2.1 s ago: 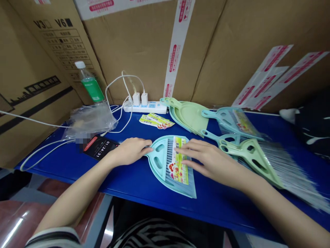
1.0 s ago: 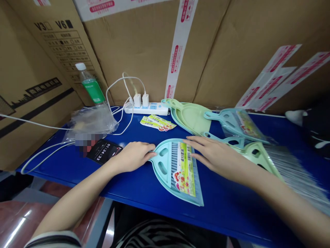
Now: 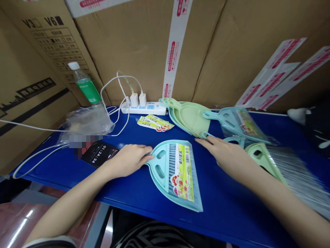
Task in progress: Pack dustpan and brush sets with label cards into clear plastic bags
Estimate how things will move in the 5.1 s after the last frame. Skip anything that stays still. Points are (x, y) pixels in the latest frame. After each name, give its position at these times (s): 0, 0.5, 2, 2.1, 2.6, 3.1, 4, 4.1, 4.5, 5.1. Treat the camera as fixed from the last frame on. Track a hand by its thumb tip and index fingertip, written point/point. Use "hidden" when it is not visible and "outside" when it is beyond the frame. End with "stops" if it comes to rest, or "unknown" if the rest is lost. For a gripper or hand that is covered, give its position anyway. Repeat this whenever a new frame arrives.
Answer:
blue dustpan and brush set with label card: (174, 172) (174, 172) (178, 174) (178, 174) (179, 175) (183, 177) stops
left hand: (153, 156)/(144, 161) (154, 156)/(145, 161) (156, 157)/(148, 163) (156, 158)/(148, 163) (157, 158)/(149, 163) (161, 160)/(153, 165) (161, 138)/(165, 136) (161, 137)/(166, 133) (143, 140)/(148, 139) (135, 148)/(140, 149)
right hand: (217, 148)/(194, 141) (219, 147)/(195, 140) (205, 148)/(195, 146) (205, 147)/(195, 146) (204, 147)/(194, 143) (207, 147)/(196, 142) (210, 148)/(196, 143) (210, 148)/(196, 143) (211, 147)/(195, 143) (207, 146)/(194, 140)

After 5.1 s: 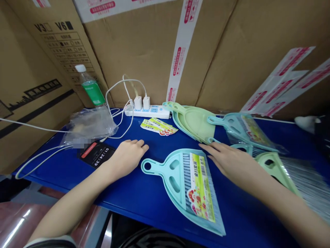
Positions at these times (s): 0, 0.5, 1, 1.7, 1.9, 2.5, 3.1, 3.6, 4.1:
left hand: (138, 151)/(144, 152) (137, 146)/(138, 149) (128, 139)/(128, 140) (107, 126)/(108, 125) (110, 129)/(111, 127) (110, 133)/(111, 129) (110, 133)/(109, 130) (110, 133)/(111, 130) (107, 135)/(114, 130)
right hand: (213, 152)/(199, 145) (215, 152)/(194, 144) (201, 150)/(192, 149) (197, 151)/(190, 147) (202, 150)/(189, 148) (205, 151)/(191, 149) (200, 150)/(190, 150) stops

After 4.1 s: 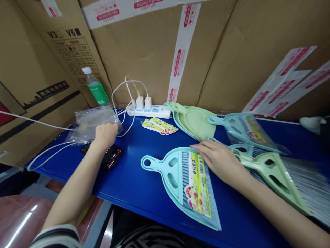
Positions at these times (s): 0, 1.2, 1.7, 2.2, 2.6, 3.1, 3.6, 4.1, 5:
blue dustpan and brush set with label card: (186, 182) (186, 182) (186, 182) (186, 182) (192, 181) (195, 177) (200, 182) (203, 179) (200, 185)
clear plastic bag: (94, 122) (94, 122) (94, 122) (113, 126) (123, 132) (136, 145) (148, 155) (148, 161) (158, 152)
left hand: (110, 132)/(117, 128) (110, 131)/(116, 128) (111, 128)/(115, 126) (131, 139)/(138, 138) (137, 150)/(147, 155) (141, 170)/(148, 182) (157, 194)/(169, 195) (149, 171)/(153, 176) (154, 160)/(157, 166)
right hand: (198, 149)/(189, 149) (197, 149)/(189, 150) (196, 149)/(188, 148) (194, 147)/(185, 150) (200, 149)/(194, 152) (207, 142)/(203, 149) (209, 149)/(204, 153) (213, 151)/(205, 152) (213, 153)/(205, 153)

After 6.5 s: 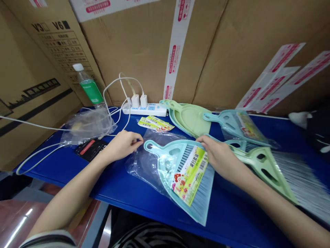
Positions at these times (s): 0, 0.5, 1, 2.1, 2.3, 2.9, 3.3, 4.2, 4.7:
blue dustpan and brush set with label card: (183, 173) (182, 173) (177, 170) (171, 165) (171, 165) (164, 161) (163, 161) stops
clear plastic bag: (152, 162) (151, 163) (149, 162) (146, 158) (146, 158) (144, 157) (144, 156) (145, 157) (147, 158)
left hand: (141, 143)/(143, 148) (145, 145)/(141, 154) (141, 144)/(138, 152) (136, 141)/(136, 147) (134, 142)/(136, 147) (130, 139)/(131, 144) (131, 138)/(130, 141) stops
right hand: (200, 144)/(196, 148) (194, 143)/(189, 147) (192, 145)/(181, 145) (192, 140)/(187, 148) (191, 140)/(188, 148) (190, 142)/(187, 146) (191, 147)/(182, 145) (186, 153)/(182, 144) (183, 155)/(183, 148)

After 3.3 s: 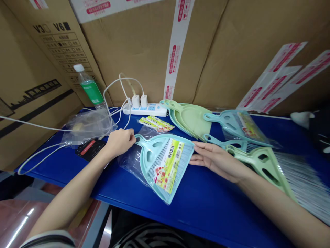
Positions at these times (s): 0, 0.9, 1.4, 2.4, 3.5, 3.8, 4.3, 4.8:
blue dustpan and brush set with label card: (163, 161) (161, 160) (162, 162) (154, 159) (155, 162) stops
clear plastic bag: (144, 156) (145, 157) (147, 159) (154, 165) (157, 173) stops
left hand: (131, 138)/(130, 141) (129, 135)/(128, 138) (131, 137)/(129, 139) (125, 132)/(123, 135) (136, 133)/(134, 134) stops
right hand: (192, 147)/(183, 146) (186, 153)/(182, 144) (183, 156)/(184, 148) (185, 153)/(193, 155) (186, 171)/(177, 174) (184, 175)/(171, 170) (169, 184)/(164, 169) (168, 190)/(164, 173)

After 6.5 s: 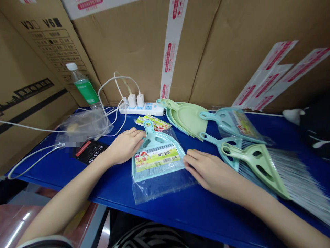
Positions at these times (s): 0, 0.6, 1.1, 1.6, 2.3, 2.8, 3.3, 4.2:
blue dustpan and brush set with label card: (156, 153) (158, 151) (162, 153) (166, 151) stops
clear plastic bag: (159, 167) (162, 165) (165, 164) (167, 161) (167, 163) stops
left hand: (143, 140)/(144, 140) (138, 145)/(130, 153) (141, 144)/(140, 147) (145, 146)/(146, 147) (147, 170)/(145, 167) (146, 170)/(144, 177) (145, 170)/(152, 175) (139, 179)/(144, 181)
right hand: (187, 163)/(189, 171) (185, 158)/(188, 161) (190, 169)/(196, 170) (193, 171)/(200, 172) (192, 176)/(195, 172) (181, 169)/(181, 172) (181, 170)/(168, 174) (182, 171)/(171, 178)

